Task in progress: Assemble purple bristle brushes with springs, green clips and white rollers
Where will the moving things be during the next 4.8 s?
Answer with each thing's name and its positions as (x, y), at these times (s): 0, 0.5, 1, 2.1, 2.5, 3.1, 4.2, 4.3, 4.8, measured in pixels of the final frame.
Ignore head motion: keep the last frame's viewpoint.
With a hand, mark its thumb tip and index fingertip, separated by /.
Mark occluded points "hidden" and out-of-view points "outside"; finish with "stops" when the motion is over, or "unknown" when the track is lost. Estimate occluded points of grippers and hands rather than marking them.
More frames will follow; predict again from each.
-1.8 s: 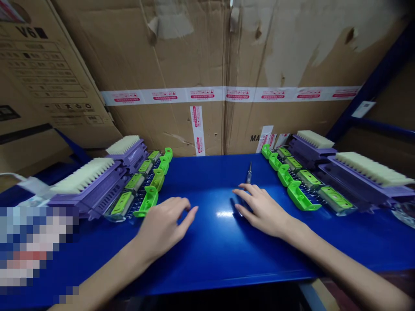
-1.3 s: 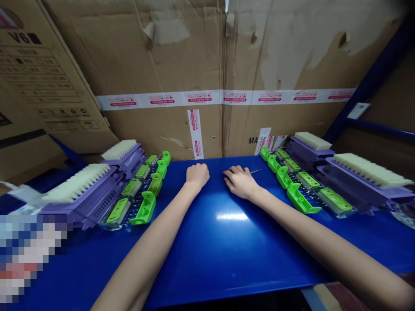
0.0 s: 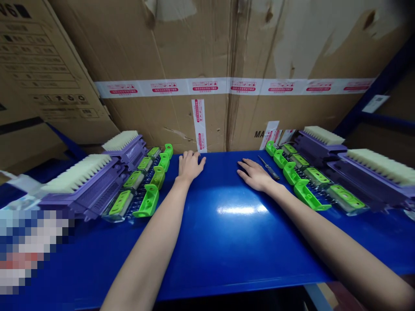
purple brush with white bristles: (322, 141) (322, 141) (322, 141) (317, 137) (310, 128) (235, 160) (234, 163) (234, 163) (223, 159)
right hand: (238, 171)/(238, 162) (238, 170)/(239, 162) (245, 164)/(247, 158) (302, 141)/(322, 134) (297, 126)/(314, 117) (232, 163)/(236, 146) (246, 149)/(243, 147) (247, 160)/(240, 148) (228, 166)/(230, 149)

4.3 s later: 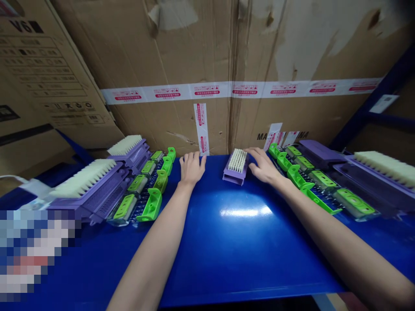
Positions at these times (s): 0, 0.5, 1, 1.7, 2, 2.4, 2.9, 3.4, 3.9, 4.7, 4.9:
purple brush with white bristles: (236, 166) (225, 162) (219, 160) (216, 157) stops
left hand: (204, 156)/(201, 154) (213, 156)/(208, 156) (225, 170)/(219, 153) (215, 163)/(206, 146) (214, 163)/(207, 149) (213, 163)/(207, 150) (214, 163)/(206, 148) (215, 164)/(211, 148) (215, 164)/(211, 149) (214, 163)/(208, 149) (214, 162)/(208, 149)
right hand: (250, 163)/(243, 151) (231, 168)/(232, 152) (240, 164)/(236, 151) (239, 169)/(236, 164) stops

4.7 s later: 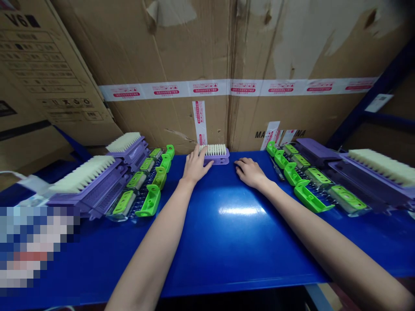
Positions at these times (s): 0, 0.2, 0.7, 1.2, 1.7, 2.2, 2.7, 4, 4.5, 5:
left hand: (212, 161)/(207, 147) (212, 160)/(206, 147) (211, 160)/(202, 146) (211, 159)/(200, 146) (210, 159)/(199, 147) (210, 159)/(198, 150) (210, 159)/(197, 152) stops

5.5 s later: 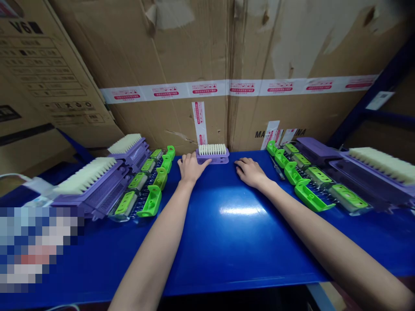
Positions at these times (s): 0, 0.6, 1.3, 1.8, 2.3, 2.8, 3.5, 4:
green plastic clip: (313, 198) (309, 201) (305, 205) (282, 194) (248, 202) (251, 177) (238, 162) (234, 162)
left hand: (210, 159)/(197, 154) (216, 164)/(213, 148) (216, 164)/(211, 149) (216, 164)/(210, 150) (216, 165)/(210, 150) (216, 164)/(210, 151) (218, 165)/(214, 151) (218, 164)/(215, 152)
right hand: (238, 168)/(235, 162) (262, 169)/(257, 155) (299, 220)/(292, 198) (267, 215)/(263, 201) (253, 211)/(249, 203) (248, 181)/(255, 159) (239, 156)/(246, 148) (227, 167)/(238, 148)

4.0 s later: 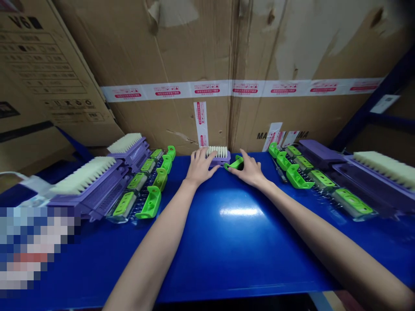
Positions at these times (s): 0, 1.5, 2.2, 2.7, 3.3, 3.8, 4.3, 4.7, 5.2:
purple brush with white bristles: (216, 156) (219, 165) (217, 163) (216, 162) (216, 163) (216, 162) (221, 161) stops
green plastic clip: (235, 163) (236, 173) (234, 162) (234, 161) (233, 159) (230, 158) (238, 169) (235, 169) (230, 170)
left hand: (219, 165)/(217, 153) (226, 172)/(226, 151) (223, 171)/(228, 154) (223, 170)/(227, 153) (224, 170)/(229, 153) (223, 169)/(227, 154) (229, 170)/(224, 152) (229, 171)/(222, 151) (227, 169)/(219, 153)
right hand: (229, 168)/(239, 149) (229, 173)/(224, 152) (238, 163)/(237, 146) (237, 163)/(236, 148) (234, 160)/(237, 148) (232, 162)/(235, 148) (236, 157)/(241, 147) (237, 157)/(240, 150) (236, 160)/(238, 150)

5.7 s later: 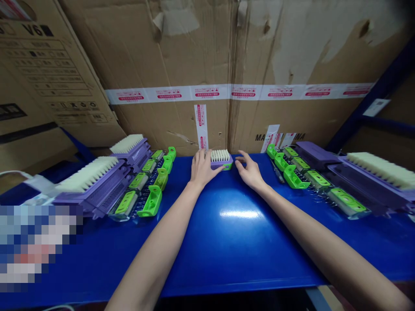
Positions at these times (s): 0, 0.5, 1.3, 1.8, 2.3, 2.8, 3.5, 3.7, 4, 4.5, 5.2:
purple brush with white bristles: (217, 159) (216, 158) (228, 163) (226, 161) (226, 163) (222, 162) (218, 161) (217, 161) (217, 160) (222, 160) (222, 160)
green plastic clip: (227, 167) (227, 166) (218, 165) (212, 164) (217, 171) (213, 169) hidden hidden hidden hidden hidden
left hand: (223, 166)/(212, 150) (223, 165)/(211, 149) (226, 173)/(231, 161) (234, 174)/(245, 169) (228, 168)/(219, 157) (224, 167)/(214, 158) (218, 166)/(204, 148) (217, 165)/(203, 147) (218, 165)/(204, 147) (222, 165)/(213, 151) (219, 164)/(212, 151)
right hand: (236, 161)/(236, 151) (234, 168)/(226, 156) (242, 158)/(239, 149) (241, 156)/(240, 148) (242, 156)/(240, 150) (239, 158)/(238, 151) (233, 163)/(233, 152) (233, 163)/(233, 152) (241, 154)/(238, 144) (306, 176)/(301, 168) (314, 201)/(307, 191)

